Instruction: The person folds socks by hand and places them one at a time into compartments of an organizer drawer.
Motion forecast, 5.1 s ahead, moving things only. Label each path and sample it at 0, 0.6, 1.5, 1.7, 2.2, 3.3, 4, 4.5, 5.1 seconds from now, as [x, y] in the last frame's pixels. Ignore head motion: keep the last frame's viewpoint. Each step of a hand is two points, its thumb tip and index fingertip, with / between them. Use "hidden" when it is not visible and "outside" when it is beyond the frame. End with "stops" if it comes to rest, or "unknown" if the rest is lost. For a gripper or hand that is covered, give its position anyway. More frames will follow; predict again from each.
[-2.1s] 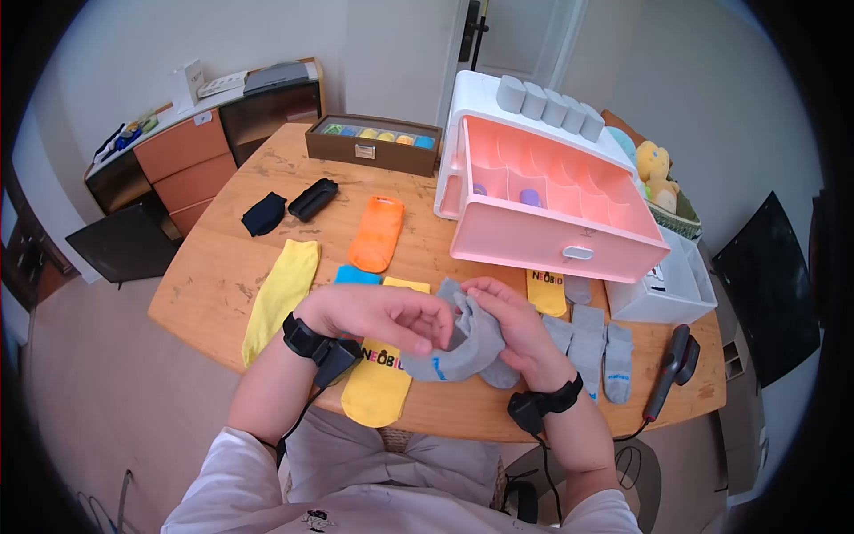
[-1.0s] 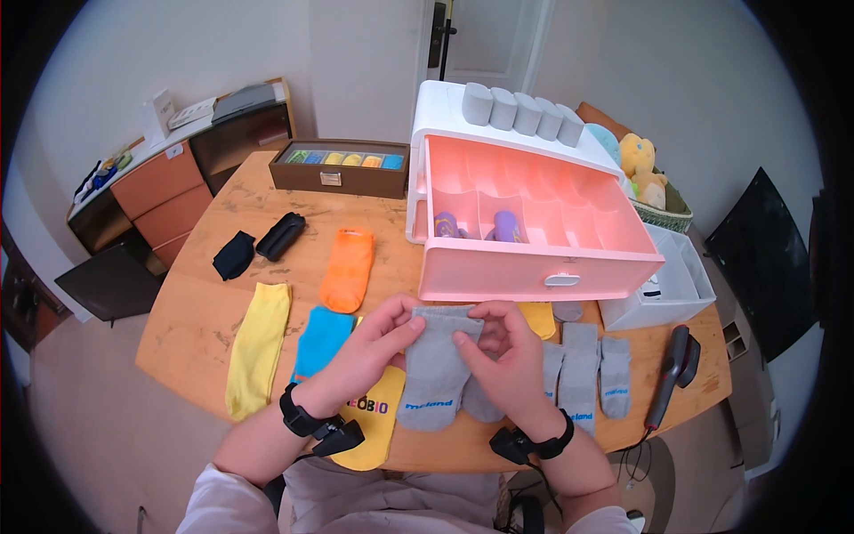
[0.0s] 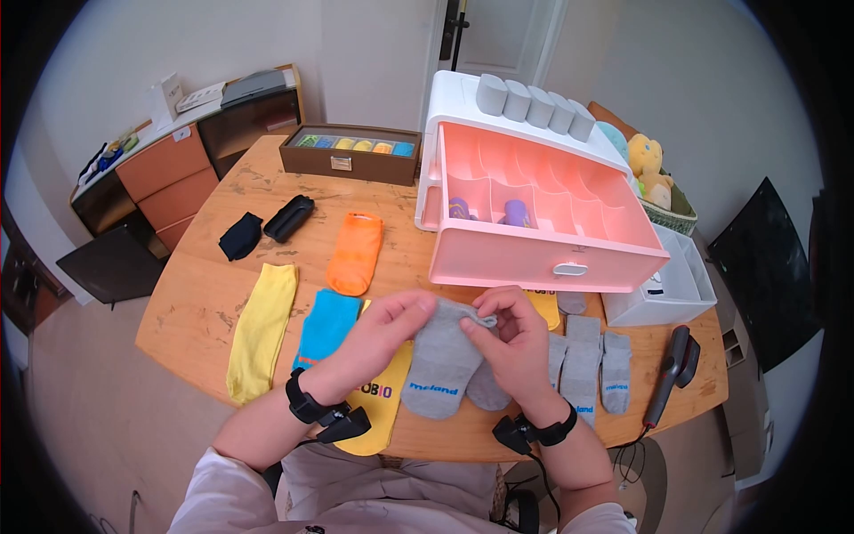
gray sock with blue lettering: [442, 358] [446, 353] [447, 348] [447, 348] [449, 350] [457, 341] [461, 335] [457, 322] [457, 318]
left hand: [430, 303]/[450, 308] [437, 316]/[441, 286] [442, 333]/[444, 302] [441, 327]/[440, 304] [439, 324]/[449, 288] [441, 329]/[442, 303] [448, 335]/[452, 294] [454, 339]/[452, 268] [449, 335]/[444, 293]
right hand: [462, 329]/[478, 314] [472, 320]/[485, 287] [462, 332]/[469, 293] [465, 329]/[468, 295] [468, 327]/[467, 296] [461, 331]/[476, 288] stops

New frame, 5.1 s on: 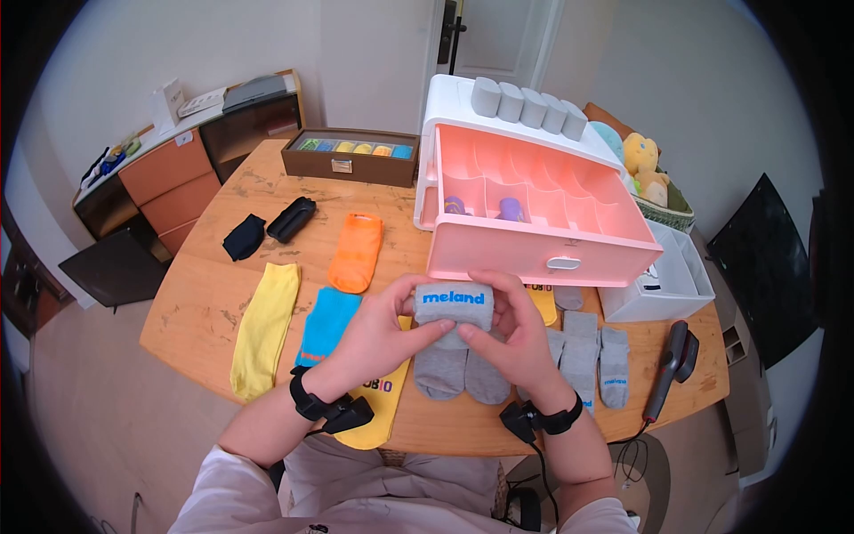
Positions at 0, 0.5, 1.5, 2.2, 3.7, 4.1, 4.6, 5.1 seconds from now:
gray sock with blue lettering: [454, 311] [459, 310] [478, 298] [447, 306] [451, 299] [445, 304] [450, 302] [461, 310]
left hand: [446, 327]/[441, 287] [454, 343]/[446, 281] [439, 327]/[448, 314] [438, 321]/[441, 277] [437, 315]/[446, 302] [448, 321]/[439, 275] [444, 326]/[438, 280] [446, 335]/[443, 287]
right hand: [459, 329]/[471, 278] [463, 335]/[478, 296] [481, 327]/[506, 298] [453, 336]/[471, 298] [473, 323]/[486, 286] [464, 330]/[474, 286] [463, 328]/[470, 278] [472, 331]/[475, 281]

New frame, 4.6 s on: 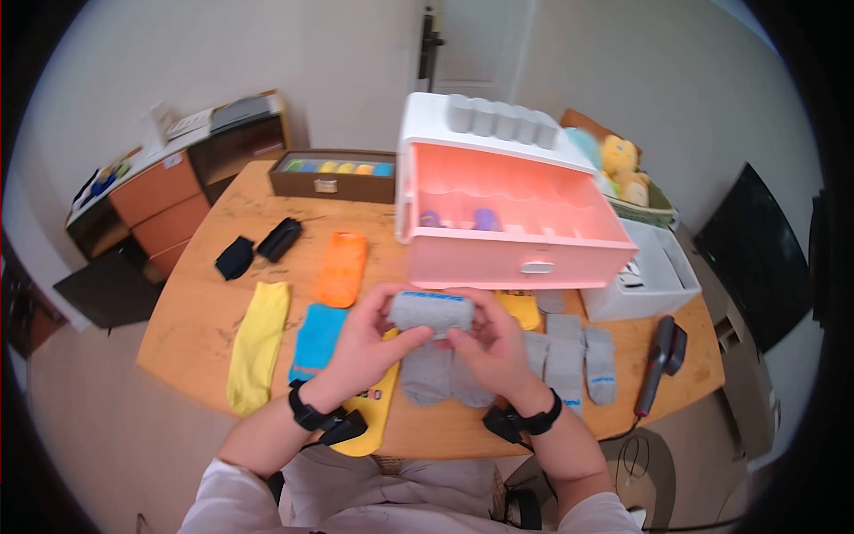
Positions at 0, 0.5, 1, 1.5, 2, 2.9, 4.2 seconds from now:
gray sock with blue lettering: [431, 311] [442, 319] [441, 325] [433, 322] [436, 319] [424, 320] [449, 164]
left hand: [427, 334]/[419, 291] [430, 343]/[424, 298] [431, 352]/[427, 299] [411, 344]/[416, 309] [421, 343]/[416, 290] [413, 353]/[404, 325] [424, 354]/[429, 333]
right hand: [445, 336]/[449, 288] [454, 338]/[454, 291] [459, 345]/[462, 301] [447, 347]/[444, 300] [456, 343]/[459, 299] [437, 328]/[448, 319] [445, 152]/[450, 168]

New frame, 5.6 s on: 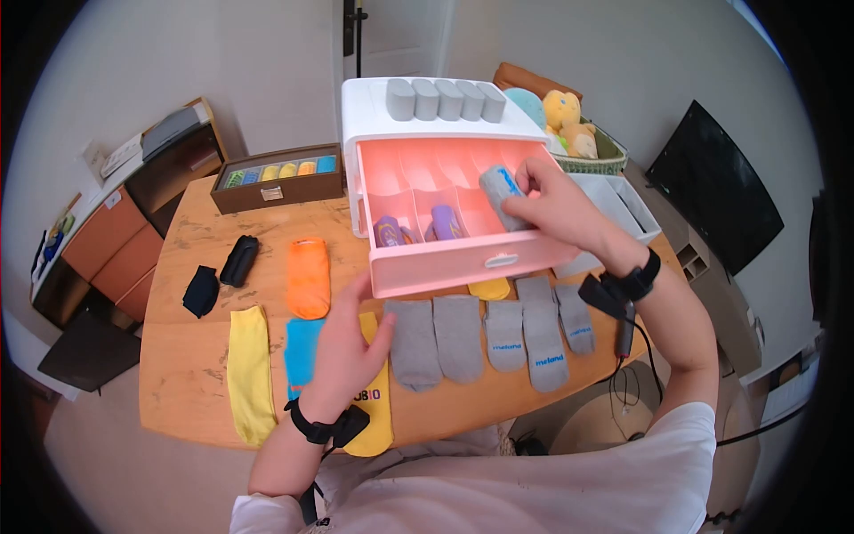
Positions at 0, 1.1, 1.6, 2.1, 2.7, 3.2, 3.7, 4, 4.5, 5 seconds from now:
gray sock with blue lettering: [503, 195] [381, 175] [373, 171] [381, 176] stops
gray sock with blue lettering: [575, 318] [575, 318] [575, 318] [575, 318] [575, 318] [575, 318] [572, 316] [573, 313] [533, 314] [426, 326]
left hand: [385, 314]/[363, 270] [391, 320]/[374, 284] [393, 319]/[373, 284] [391, 318]/[374, 285] [383, 310]/[369, 287] [416, 340]/[415, 329] [408, 333]/[407, 328] [410, 334]/[409, 328] [425, 352]/[430, 311] [403, 324]/[408, 303]
right hand: [508, 201]/[527, 192] [369, 167]/[382, 178] [381, 185]/[386, 182] [400, 176]/[411, 182] [606, 242]/[596, 245] [587, 316]/[591, 308] [576, 321]/[591, 302] [575, 316]/[583, 297] [556, 300]/[552, 273] [440, 318]/[440, 284]

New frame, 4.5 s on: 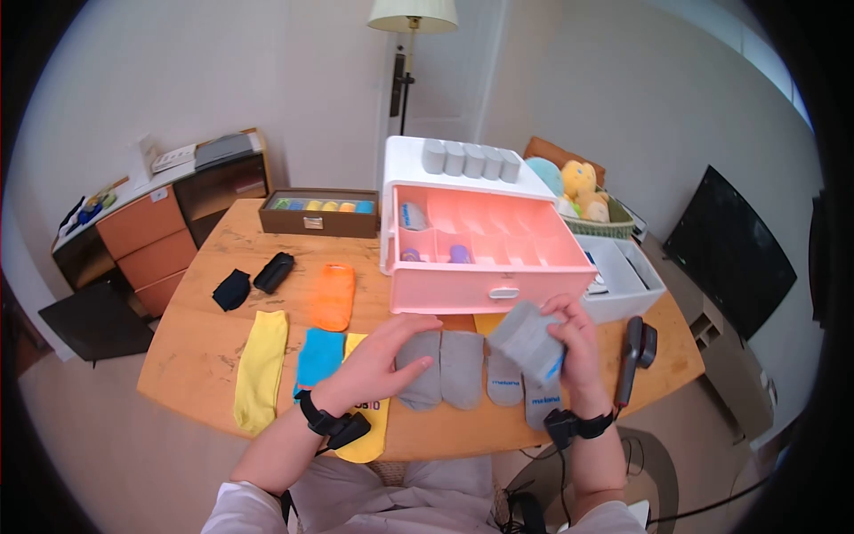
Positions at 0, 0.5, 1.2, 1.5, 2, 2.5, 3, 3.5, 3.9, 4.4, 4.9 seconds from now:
gray sock with blue lettering: [528, 342] [431, 341] [423, 347] [421, 353] [423, 332] [418, 356] [418, 356] [416, 355] [421, 355] stops
left hand: [428, 359]/[436, 323] [412, 334]/[419, 323] [408, 332]/[413, 302] [406, 332]/[421, 320] [405, 334]/[407, 322] [399, 329]/[398, 312] [400, 332]/[408, 327] [415, 341]/[413, 308] stops
right hand: [549, 329]/[546, 305] [445, 335]/[449, 305] [435, 328]/[448, 304] [433, 330]/[442, 306] [437, 331]/[449, 308] [440, 331]/[444, 318] [442, 327]/[435, 322] [422, 347]/[433, 317] [430, 341]/[438, 318] [436, 334]/[440, 320] [439, 331]/[437, 307]

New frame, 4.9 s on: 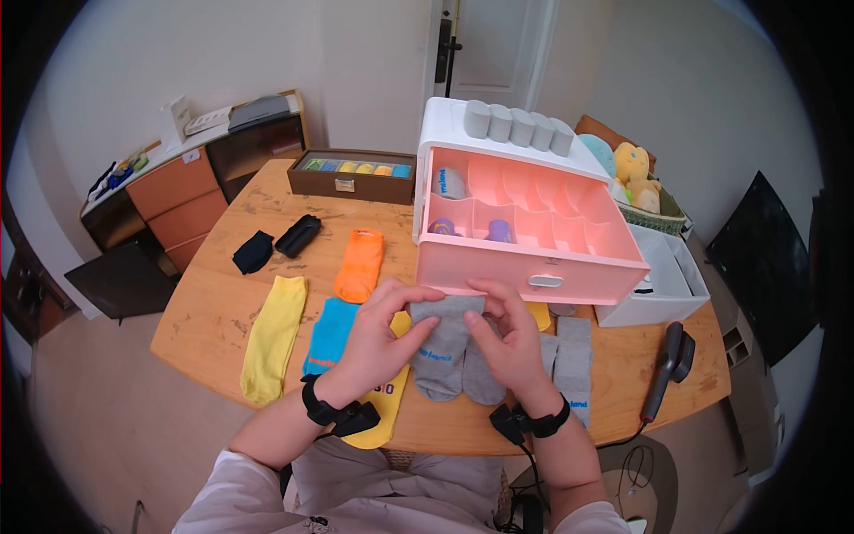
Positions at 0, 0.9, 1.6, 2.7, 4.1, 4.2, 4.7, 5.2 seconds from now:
right hand: [467, 317]/[468, 290] [463, 321]/[466, 300] [465, 318]/[460, 301] [462, 319]/[465, 296] [457, 338]/[458, 309] [458, 337]/[459, 310] [461, 325]/[466, 292] [465, 324]/[456, 302]

